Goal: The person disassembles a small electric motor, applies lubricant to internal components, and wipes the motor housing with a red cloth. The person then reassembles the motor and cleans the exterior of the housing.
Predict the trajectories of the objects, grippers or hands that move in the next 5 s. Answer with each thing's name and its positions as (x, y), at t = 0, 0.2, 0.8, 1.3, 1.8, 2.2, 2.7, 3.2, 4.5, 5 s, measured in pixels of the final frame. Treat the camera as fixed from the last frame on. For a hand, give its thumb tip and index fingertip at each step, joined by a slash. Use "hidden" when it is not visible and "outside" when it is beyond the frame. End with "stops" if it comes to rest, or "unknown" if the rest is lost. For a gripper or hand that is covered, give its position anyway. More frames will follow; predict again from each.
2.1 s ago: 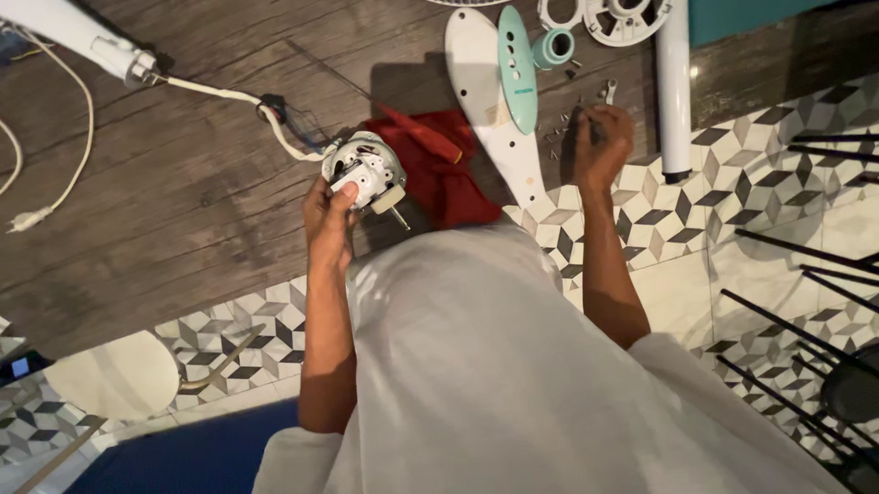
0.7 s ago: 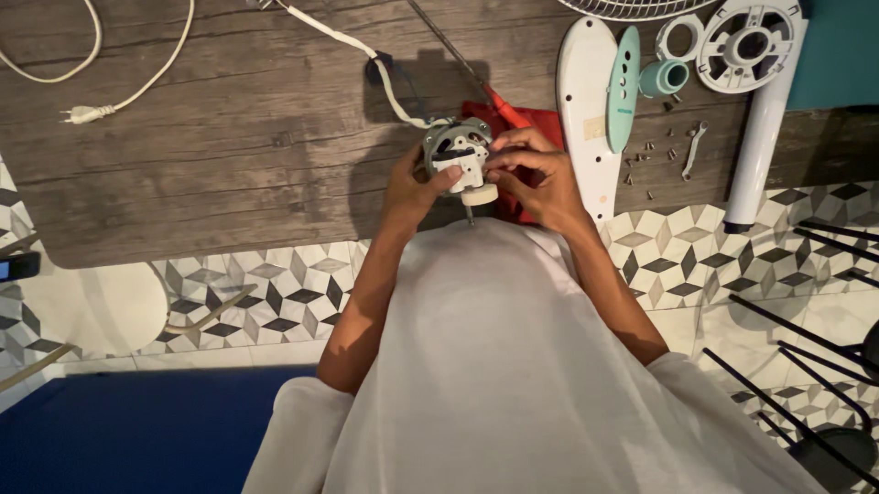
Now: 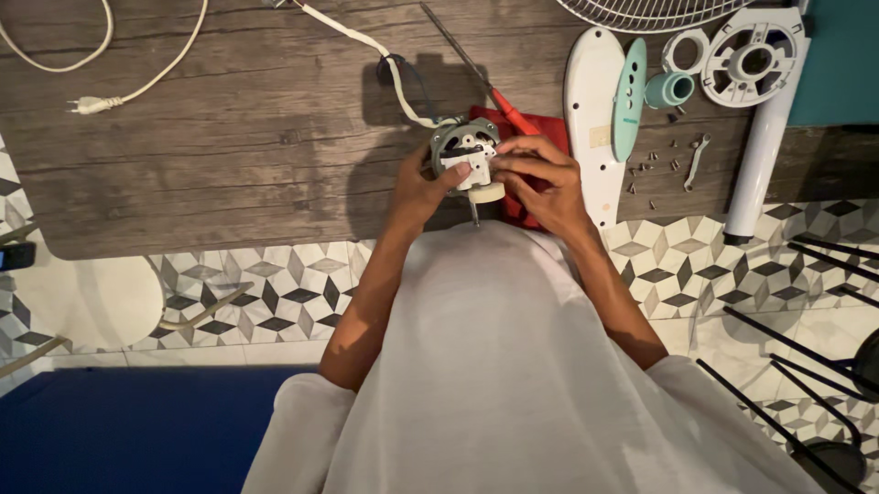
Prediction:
small electric fan motor: (467, 159) (466, 159) (471, 162) (472, 161) (474, 163) (473, 163) (471, 160) (470, 158) (490, 159) (499, 161)
left hand: (465, 167)/(458, 140) (466, 167)/(458, 140) (472, 170)/(462, 141) (472, 172)/(463, 142) (476, 175)/(466, 144) (474, 175)/(463, 141) (470, 170)/(464, 141) (470, 164)/(463, 141) (477, 162)/(489, 144) (486, 172)/(492, 145)
right hand: (501, 178)/(494, 159) (502, 179)/(494, 163) (502, 181)/(497, 167) (503, 183)/(497, 166) (505, 185)/(500, 168) (502, 189)/(501, 172) (504, 182)/(498, 170) (502, 178)/(499, 165) (637, 156)/(639, 145) (669, 172)/(679, 161)

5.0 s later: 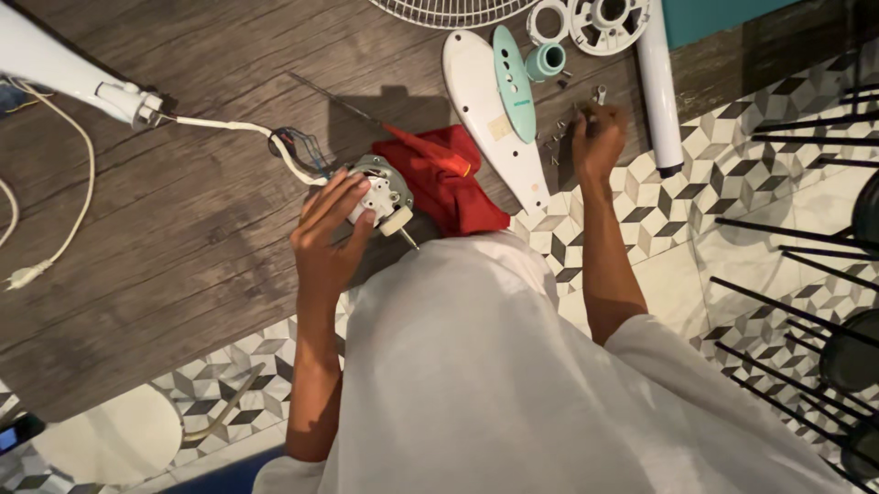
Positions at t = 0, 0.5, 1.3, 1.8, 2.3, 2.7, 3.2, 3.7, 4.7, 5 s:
small electric fan motor: (379, 195) (377, 192) (351, 200) (314, 197) (339, 197) (339, 200) (349, 206) (353, 204) (368, 193) (375, 186)
small metal screw: hidden (598, 104) (457, 207) (389, 224) (373, 221) (374, 218) (368, 224) (377, 218) hidden hidden
left hand: (373, 209)/(365, 184) (383, 214)/(364, 181) (345, 217)/(338, 188) (304, 207)/(290, 181) (344, 214)/(326, 187) (345, 217)/(332, 187) (353, 225)/(345, 192) (357, 223)/(347, 190) (368, 212)/(357, 181) (373, 203)/(360, 169)
right hand: (582, 119)/(587, 105) (598, 111)/(599, 100) (459, 216)/(464, 205) (390, 234)/(395, 224) (375, 231)/(381, 221) (377, 222)/(381, 214) (369, 232)/(371, 223) (373, 227)/(383, 216) (378, 234)/(384, 217) (433, 218)/(434, 213)

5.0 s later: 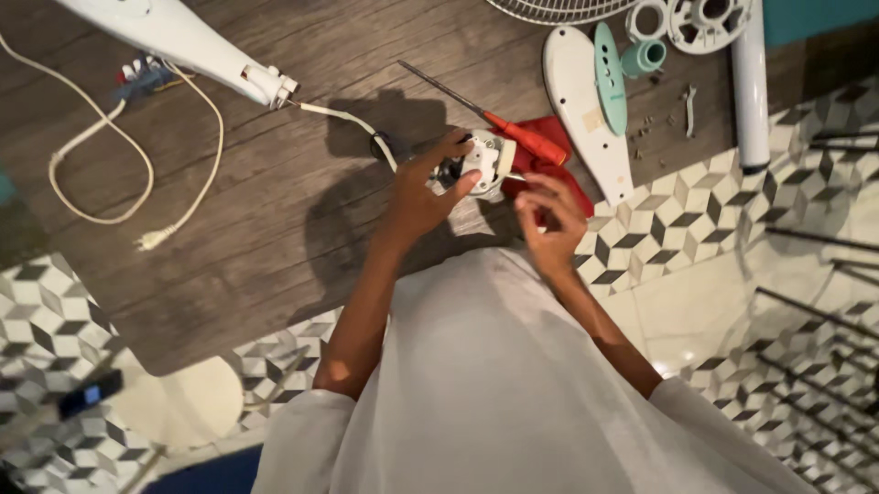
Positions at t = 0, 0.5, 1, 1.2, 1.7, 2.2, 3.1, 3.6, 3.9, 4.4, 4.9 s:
red-handled screwdriver: (500, 123) (506, 104) (509, 115) (525, 104) (671, 57) (701, 94) (643, 117) (612, 93) (640, 101) (604, 111) (631, 130)
left hand: (476, 179)/(465, 147) (464, 169)/(455, 140) (467, 156)/(455, 139) (470, 164)/(458, 147) (480, 171)/(472, 145) (477, 167)/(469, 142) (478, 167)/(468, 145) (479, 146)/(472, 120) (478, 139)/(473, 117) (470, 144)/(466, 123) (471, 147)/(465, 125)
right hand: (521, 202)/(524, 197) (534, 144)/(536, 106) (547, 147)/(542, 117) (560, 131)/(559, 97) (741, 53)/outside (810, 101)/(769, 17) (644, 143)/(717, 17) (598, 113)/outside (582, 140)/(642, 15) (567, 153)/(650, 26) (621, 183)/(717, 47)

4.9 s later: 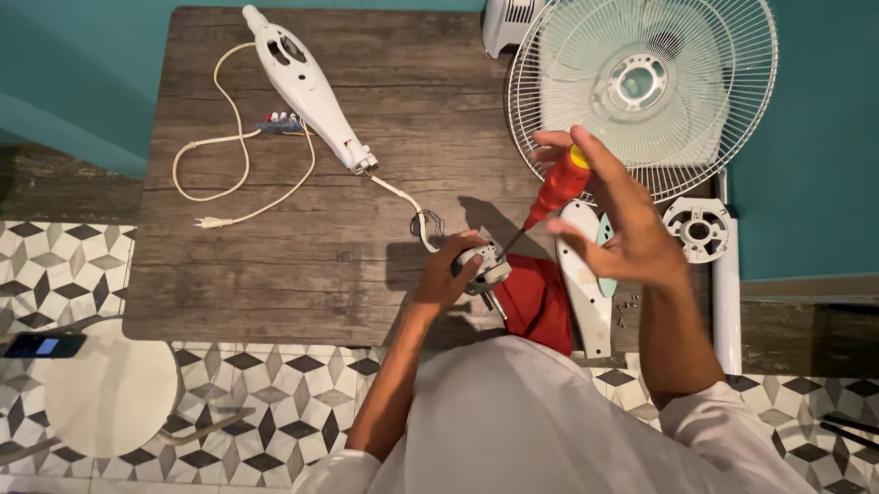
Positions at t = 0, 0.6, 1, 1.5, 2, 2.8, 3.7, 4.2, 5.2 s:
red-handled screwdriver: (549, 196) (543, 214) (544, 229) (546, 217) (541, 213) (558, 222) (557, 229) (549, 229) (609, 219)
left hand: (478, 258)/(479, 242) (478, 261)/(479, 241) (477, 262)/(478, 242) (482, 264)/(481, 243) (484, 266)/(483, 245) (498, 293)/(489, 248) (495, 292)/(490, 248) (496, 292)/(491, 247) (502, 282)/(489, 238)
right hand: (544, 236)/(578, 143) (522, 243)/(561, 171) (527, 253)/(554, 187) (529, 258)/(578, 191) (539, 248)/(567, 183) (529, 256)/(587, 198) (568, 251)/(581, 212) (539, 249)/(572, 191) (611, 230)/(689, 183)

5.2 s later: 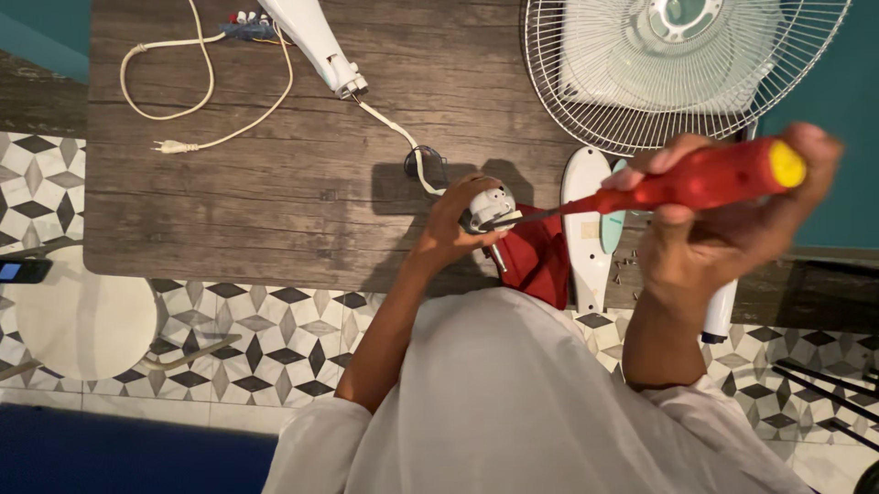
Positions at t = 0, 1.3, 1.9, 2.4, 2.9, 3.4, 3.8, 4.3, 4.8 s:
red-handled screwdriver: (659, 189) (549, 191) (538, 184) (531, 170) (523, 183) (526, 190) (528, 190) (527, 183) (516, 190)
right hand: (660, 205)/(776, 154) (531, 231)/(607, 148) (493, 220)/(573, 156) (516, 229)/(586, 140) (522, 225)/(555, 168) (497, 232)/(534, 158) (493, 236)/(540, 144) (514, 234)/(566, 157) (521, 215)/(546, 168)

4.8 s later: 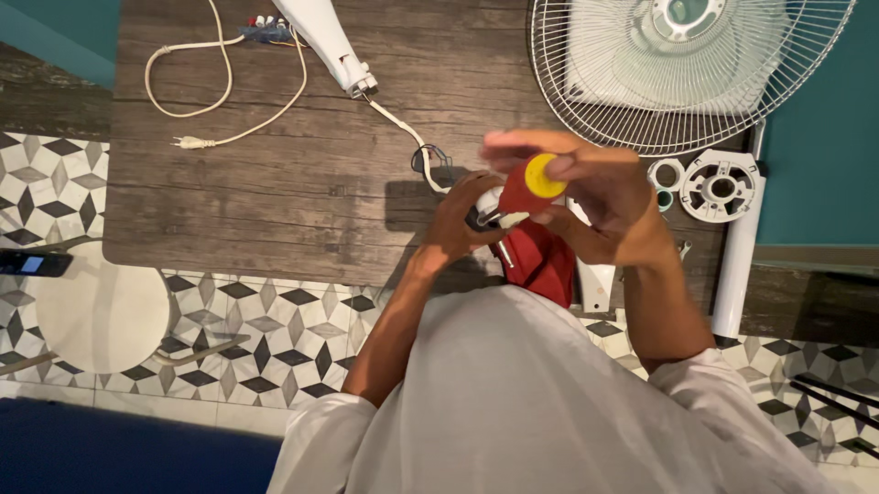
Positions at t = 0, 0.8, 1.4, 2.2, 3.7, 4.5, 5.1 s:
small electric fan motor: (490, 209) (489, 217) (489, 226) (505, 222) (445, 203) (475, 229) (486, 216)
red-handled screwdriver: (522, 189) (516, 185) (522, 209) (561, 195) (433, 158) (494, 180) (533, 216)
left hand: (504, 232)/(500, 181) (508, 239)/(499, 183) (515, 237)/(509, 167) (518, 242)/(513, 186) (467, 207)/(440, 176) (495, 242)/(480, 195) (501, 251)/(491, 198)
right hand: (527, 215)/(550, 166) (505, 217)/(536, 161) (521, 245)/(518, 175) (588, 224)/(530, 187) (456, 188)/(390, 156) (486, 208)/(470, 168) (521, 236)/(511, 196)

